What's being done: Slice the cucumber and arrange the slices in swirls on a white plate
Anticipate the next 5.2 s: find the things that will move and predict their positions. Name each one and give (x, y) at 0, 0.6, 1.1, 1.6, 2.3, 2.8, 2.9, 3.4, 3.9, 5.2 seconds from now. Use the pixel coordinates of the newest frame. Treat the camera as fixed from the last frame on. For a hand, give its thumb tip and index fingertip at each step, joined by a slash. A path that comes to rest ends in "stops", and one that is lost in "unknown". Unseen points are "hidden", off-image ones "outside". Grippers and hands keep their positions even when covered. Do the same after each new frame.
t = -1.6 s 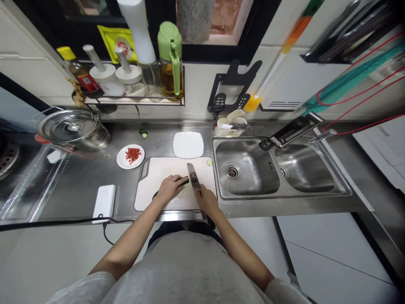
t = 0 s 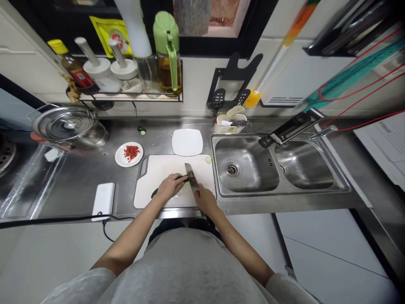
kitchen knife with black handle: (196, 188) (196, 190) (195, 190) (194, 191) (193, 192) (201, 188) (206, 187) (213, 187) (216, 191) (199, 189)
left hand: (183, 183)/(188, 176) (184, 182)/(188, 176) (183, 181)/(187, 175) (183, 181)/(187, 176) (183, 182)/(187, 176) (183, 181)/(185, 173) (181, 176)/(182, 168) (191, 177)/(192, 176) (185, 168)/(187, 167) (178, 184)/(183, 175)
right hand: (197, 191)/(197, 189) (199, 194)/(198, 193) (198, 194)/(197, 192) (197, 195)/(196, 192) (195, 195)/(195, 192) (203, 192)/(202, 188) (208, 190)/(206, 185) (211, 188)/(208, 179) (219, 195)/(216, 185) (201, 190)/(200, 187)

